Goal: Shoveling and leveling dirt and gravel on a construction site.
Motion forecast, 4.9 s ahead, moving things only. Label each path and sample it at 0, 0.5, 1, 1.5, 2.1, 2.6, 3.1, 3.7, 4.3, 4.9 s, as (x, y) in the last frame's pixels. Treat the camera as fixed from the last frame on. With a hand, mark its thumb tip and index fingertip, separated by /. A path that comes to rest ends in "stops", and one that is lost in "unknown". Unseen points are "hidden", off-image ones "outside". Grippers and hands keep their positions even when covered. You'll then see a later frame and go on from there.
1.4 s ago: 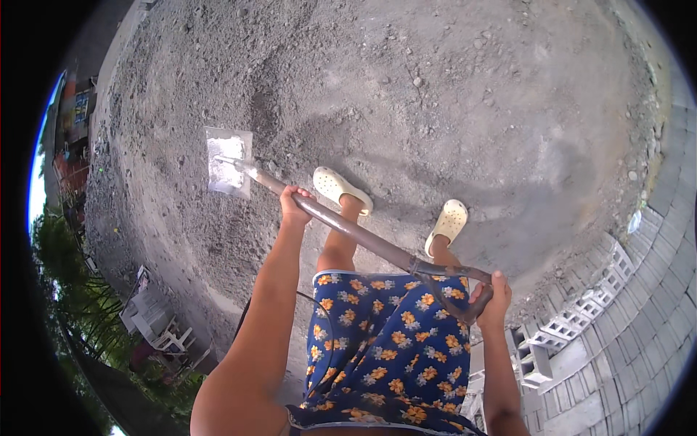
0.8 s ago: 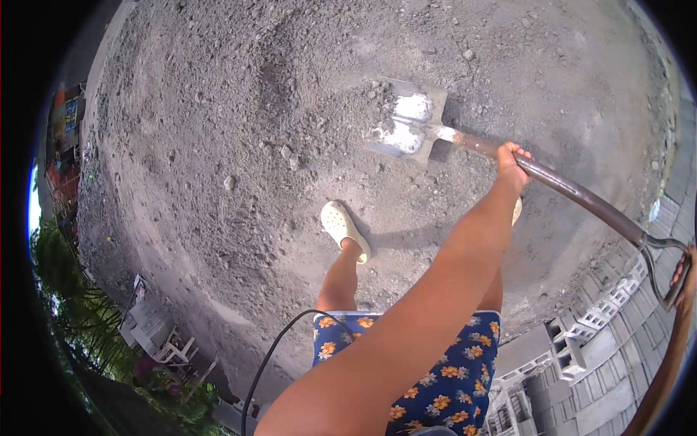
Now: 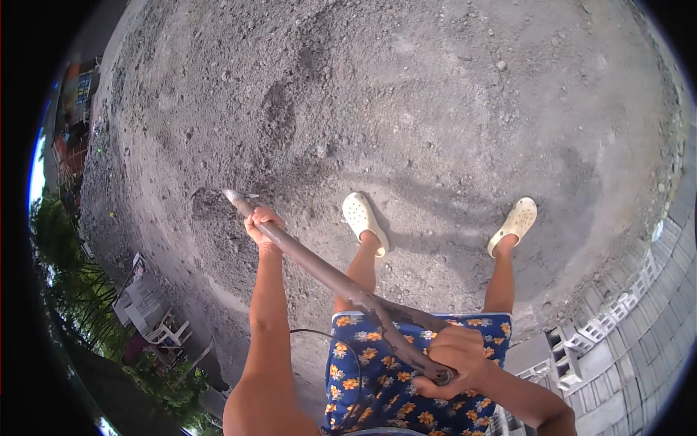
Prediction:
square metal shovel with brown shaft and D-handle: (290, 246) (476, 232) (468, 209) (324, 175) (255, 250) (514, 230) (316, 212) (200, 298) (419, 135) (375, 80)
left hand: (254, 212)/(257, 210) (450, 197)/(449, 203) (454, 178)/(452, 186) (321, 155)/(320, 160) (205, 237)/(214, 233) (489, 198)/(490, 205) (312, 189)/(311, 194) (191, 288)/(196, 286) (383, 116)/(390, 127) (359, 74)/(360, 80)
right hand: (430, 369)/(447, 354) (621, 343)/(610, 350) (654, 318)/(637, 335) (509, 194)/(506, 215) (411, 307)/(422, 294) (674, 291)/(661, 307) (459, 223)/(455, 244) (298, 388)/(302, 373) (648, 181)/(641, 201) outside/(588, 23)

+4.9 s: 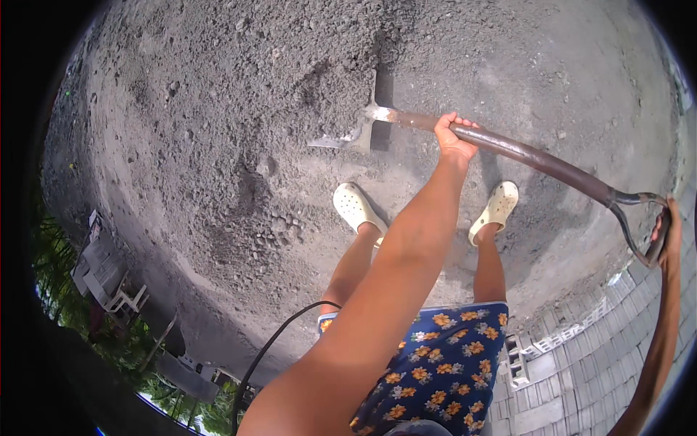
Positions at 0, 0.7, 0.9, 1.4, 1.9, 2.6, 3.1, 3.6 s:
square metal shovel with brown shaft and D-handle: (488, 141) (198, 305) (289, 268) (510, 258) (303, 184) (417, 251) (579, 228) (438, 113)
left hand: (460, 111)/(459, 120) (165, 266)/(169, 263) (235, 219)/(236, 220) (505, 227)/(502, 233) (287, 143)/(287, 148) (360, 195)/(360, 202) (573, 187)/(571, 193) (403, 84)/(401, 91)
right hand: (673, 198)/(666, 222) (389, 434)/(416, 417) (539, 348)/(538, 331) (629, 374)/(616, 382) (516, 314)/(514, 309) (583, 321)/(568, 324) (645, 351)/(636, 355) (658, 225)/(642, 235)

